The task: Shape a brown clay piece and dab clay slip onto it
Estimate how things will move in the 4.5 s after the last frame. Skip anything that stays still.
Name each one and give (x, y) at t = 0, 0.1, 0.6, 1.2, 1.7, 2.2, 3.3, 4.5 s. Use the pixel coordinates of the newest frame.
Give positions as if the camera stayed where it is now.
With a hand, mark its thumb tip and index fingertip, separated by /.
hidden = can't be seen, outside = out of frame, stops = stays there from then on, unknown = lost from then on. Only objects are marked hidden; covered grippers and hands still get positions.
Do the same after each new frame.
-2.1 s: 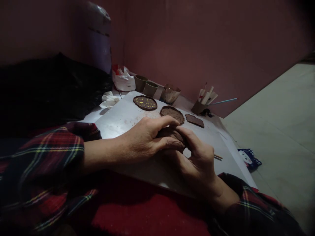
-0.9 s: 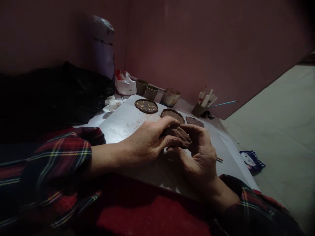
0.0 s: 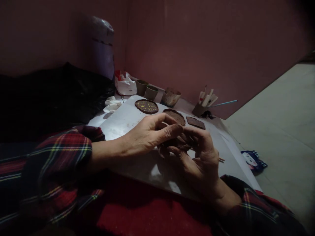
brown hand-shaped clay piece: (177, 140) (177, 141) (177, 136) (178, 137) (177, 134) (173, 134) (174, 135) (174, 138)
left hand: (188, 128)/(183, 127) (187, 128)/(182, 129) (186, 131)/(181, 126) (187, 132)/(180, 131) (183, 123)/(182, 123) (186, 133)/(180, 128) (186, 136)/(181, 129) (178, 134)/(179, 135)
right hand: (171, 148)/(182, 129) (172, 147)/(183, 130) (170, 144)/(180, 125) (174, 144)/(179, 131) (176, 142)/(182, 126) (172, 142)/(179, 125) (176, 142)/(180, 130) (176, 143)/(175, 136)

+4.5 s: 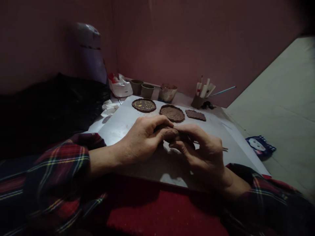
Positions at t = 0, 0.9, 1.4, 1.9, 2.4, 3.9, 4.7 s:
brown hand-shaped clay piece: (172, 135) (173, 136) (174, 138) (174, 137) (171, 134) (174, 133) (172, 127)
left hand: (176, 131)/(177, 131) (184, 137)/(175, 131) (179, 140)/(178, 134) (174, 137)/(174, 133) (177, 132)/(175, 130) (165, 135)/(178, 132) (176, 129)/(176, 117)
right hand: (174, 139)/(172, 133) (170, 142)/(171, 131) (173, 145)/(171, 136) (171, 141)/(172, 135) (174, 131)/(176, 128) (174, 135)/(173, 127) (177, 129)/(178, 121)

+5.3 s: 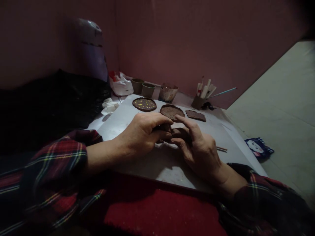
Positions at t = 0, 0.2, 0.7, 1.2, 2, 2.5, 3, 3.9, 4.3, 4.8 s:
brown hand-shaped clay piece: (171, 132) (173, 134) (172, 135) (176, 136) (171, 134) (173, 131) (172, 136) (173, 136) (176, 139) (175, 135)
left hand: (168, 131)/(176, 127) (166, 134)/(177, 131) (170, 137)/(176, 135) (177, 135)/(182, 128) (175, 131)/(170, 134) (172, 134)/(179, 130) (171, 141)/(171, 139) (177, 126)/(180, 126) (184, 138)/(189, 135) (185, 143)/(180, 128)
right hand: (173, 137)/(175, 115) (173, 139)/(173, 116) (172, 143)/(170, 118) (170, 143)/(178, 125) (169, 138)/(170, 128) (175, 134)/(178, 124) (176, 140)/(168, 133) (178, 139)/(179, 128) (179, 143)/(180, 133) (172, 148)/(177, 133)

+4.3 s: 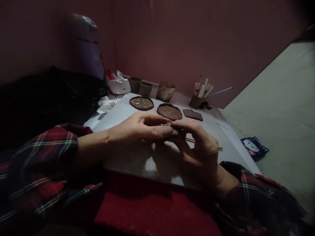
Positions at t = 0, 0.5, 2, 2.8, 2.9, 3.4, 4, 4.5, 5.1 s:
brown hand-shaped clay piece: (168, 133) (167, 129) (166, 135) (164, 135) (164, 135) (164, 134) stops
left hand: (175, 131)/(181, 129) (176, 135)/(173, 123) (176, 131)/(176, 126) (178, 130)/(179, 132) (177, 130)/(179, 132) (179, 132)/(180, 131) (178, 136)/(179, 132) stops
right hand: (172, 137)/(172, 127) (165, 142)/(169, 126) (157, 149)/(163, 127) (164, 140)/(158, 136) (164, 140)/(159, 136) (164, 141)/(160, 136) stops

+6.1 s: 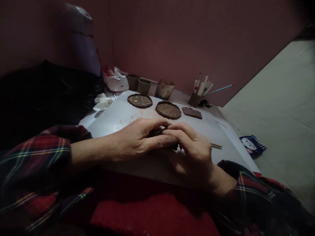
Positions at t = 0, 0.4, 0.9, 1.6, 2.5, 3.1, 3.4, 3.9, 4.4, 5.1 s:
left hand: (176, 140)/(176, 138) (178, 140)/(176, 137) (179, 139)/(175, 137) (178, 139)/(174, 138) (176, 139)/(172, 138) (177, 138)/(174, 138) (176, 137)/(172, 139) (177, 136)/(171, 140) (177, 140)/(177, 138) (177, 141)/(179, 126)
right hand: (162, 145)/(160, 137) (162, 145)/(160, 137) (161, 145)/(160, 135) (160, 145)/(160, 136) (159, 144)/(160, 134) (160, 144)/(159, 135) (159, 145)/(159, 134) (159, 145)/(160, 136) (160, 146)/(160, 137) (166, 140)/(163, 130)

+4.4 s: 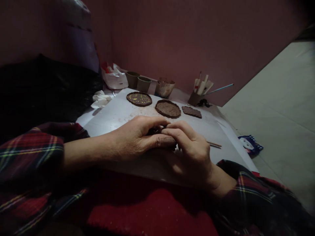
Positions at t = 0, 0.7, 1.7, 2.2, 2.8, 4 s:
left hand: (176, 139)/(176, 138) (176, 141)/(179, 125) (169, 129)/(174, 128) (170, 129)/(171, 135) (170, 131)/(169, 135) (168, 132)/(168, 137)
right hand: (159, 146)/(159, 137) (165, 139)/(162, 129) (160, 139)/(165, 130) (160, 138)/(166, 135) (158, 139)/(164, 136) (159, 140)/(165, 138)

